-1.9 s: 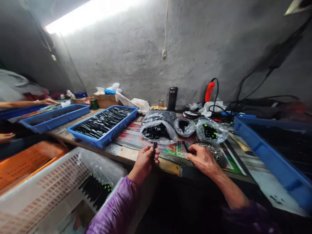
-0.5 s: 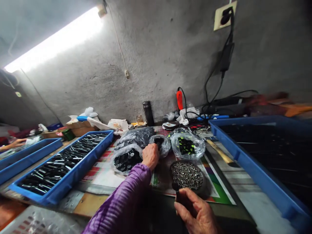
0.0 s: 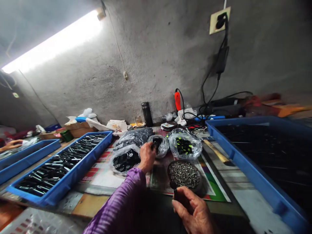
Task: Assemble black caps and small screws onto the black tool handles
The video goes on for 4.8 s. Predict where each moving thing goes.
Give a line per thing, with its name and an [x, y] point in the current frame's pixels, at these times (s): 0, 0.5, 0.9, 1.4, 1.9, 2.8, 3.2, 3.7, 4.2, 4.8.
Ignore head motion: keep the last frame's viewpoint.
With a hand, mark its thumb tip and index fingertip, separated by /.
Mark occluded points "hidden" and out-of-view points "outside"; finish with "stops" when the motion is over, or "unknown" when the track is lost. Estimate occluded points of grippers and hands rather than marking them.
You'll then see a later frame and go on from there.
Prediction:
black tool handle: [177, 192] [179, 193] [172, 212] outside outside outside outside outside outside outside
small black plastic piece: [153, 146] [155, 172] [150, 193] [150, 221] [156, 229] [156, 233] outside outside outside hidden
left hand: [157, 145]/[156, 147] [162, 174]/[158, 171] [159, 207]/[158, 199] outside/[161, 233] outside outside outside outside outside outside
right hand: [170, 199]/[171, 201] [170, 198]/[174, 200] [167, 224]/[166, 214] outside outside outside outside outside outside outside

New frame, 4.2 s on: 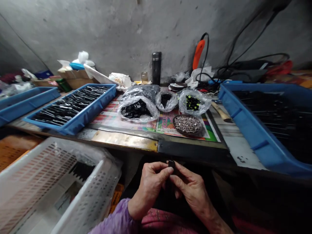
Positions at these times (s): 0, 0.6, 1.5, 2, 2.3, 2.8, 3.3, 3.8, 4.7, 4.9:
black tool handle: [171, 170] [173, 173] [157, 160] [137, 153] [131, 153] [130, 155] [154, 167] [168, 173] [171, 178] [170, 178]
flat black round-ended part: hidden hidden hidden hidden hidden [148, 116] [163, 157] [175, 164] [174, 173] hidden
left hand: [177, 168]/[176, 173] [175, 175]/[175, 182] [160, 161]/[158, 166] [137, 151]/[139, 158] [130, 150]/[133, 158] [131, 152]/[134, 159] [154, 166]/[154, 173] [170, 174]/[168, 181] [174, 179]/[172, 185] [175, 179]/[170, 185]
right hand: [170, 176]/[166, 163] [172, 167]/[173, 172] [156, 156]/[160, 164] [139, 118]/[138, 120] [135, 116]/[137, 114] [142, 119]/[142, 118] [163, 154]/[164, 153] [176, 162]/[174, 161] [174, 167]/[173, 171] [172, 167]/[172, 173]

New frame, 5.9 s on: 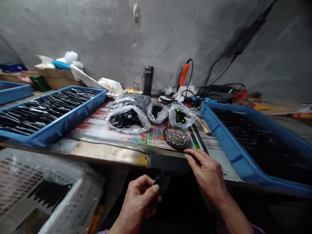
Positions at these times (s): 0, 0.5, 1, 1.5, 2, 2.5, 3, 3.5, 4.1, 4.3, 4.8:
black tool handle: [158, 181] [154, 176] [155, 178] [155, 178] [157, 180] [159, 181] [159, 182] [159, 183] [164, 190] [164, 189] [161, 186]
small silver screw: hidden hidden hidden [182, 155] [161, 183] hidden hidden hidden hidden hidden hidden
left hand: [161, 184]/[154, 189] [158, 177]/[151, 184] [159, 180]/[152, 187] [157, 181]/[151, 185] [162, 182]/[156, 188] [161, 186]/[158, 191] [165, 187]/[158, 194] [165, 188]/[159, 196] [168, 193]/[163, 200] [167, 191]/[161, 200] [165, 190]/[159, 195]
right hand: [187, 154]/[183, 152] [185, 148]/[181, 144] [184, 147]/[182, 148] [183, 154]/[182, 156] [165, 183]/[163, 187] [163, 183]/[164, 185] [158, 180]/[159, 185] [158, 181]/[159, 186] [167, 177]/[163, 185] [164, 176]/[163, 187] [160, 184]/[158, 183]

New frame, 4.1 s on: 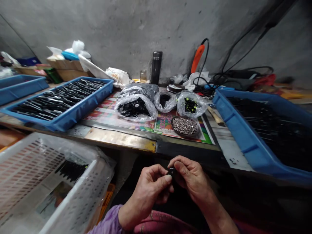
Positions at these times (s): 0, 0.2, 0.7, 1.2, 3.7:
left hand: [175, 174]/[169, 180] [174, 173]/[168, 180] [172, 172]/[165, 176] [173, 175]/[167, 181] [173, 166]/[168, 168]
right hand: [173, 161]/[169, 168] [171, 159]/[170, 170] [167, 167]/[165, 166] [170, 164]/[167, 167] [182, 157]/[177, 160]

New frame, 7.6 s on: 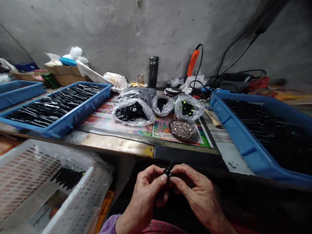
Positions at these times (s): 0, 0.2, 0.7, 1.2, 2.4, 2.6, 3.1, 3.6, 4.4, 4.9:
left hand: [168, 174]/[166, 177] [169, 175]/[167, 178] [170, 178]/[168, 181] [171, 180]/[170, 183] [163, 174]/[167, 176] [164, 174]/[166, 174] [163, 175]/[167, 175] [167, 175]/[166, 173] [170, 176]/[166, 178] [167, 172]/[167, 175]
right hand: [171, 177]/[170, 176] [171, 176]/[171, 175] [171, 176]/[177, 169] [173, 178]/[175, 164] [171, 169]/[167, 164] [171, 167]/[168, 162] [171, 169]/[168, 167] [172, 171]/[168, 172] [172, 175]/[174, 175] [175, 176]/[170, 172]

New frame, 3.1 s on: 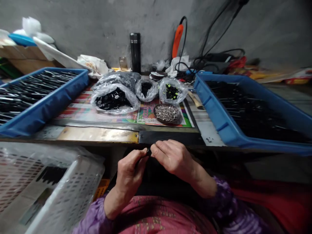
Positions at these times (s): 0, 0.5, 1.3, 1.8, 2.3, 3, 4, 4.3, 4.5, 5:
right hand: [152, 151]/[151, 150] [154, 152]/[151, 154] [155, 156]/[157, 156] [156, 156]/[152, 153] [152, 156]/[152, 153] [150, 157]/[151, 150] [148, 157]/[150, 151] [148, 154]/[151, 150] [146, 155]/[151, 137] [149, 148]/[153, 133]

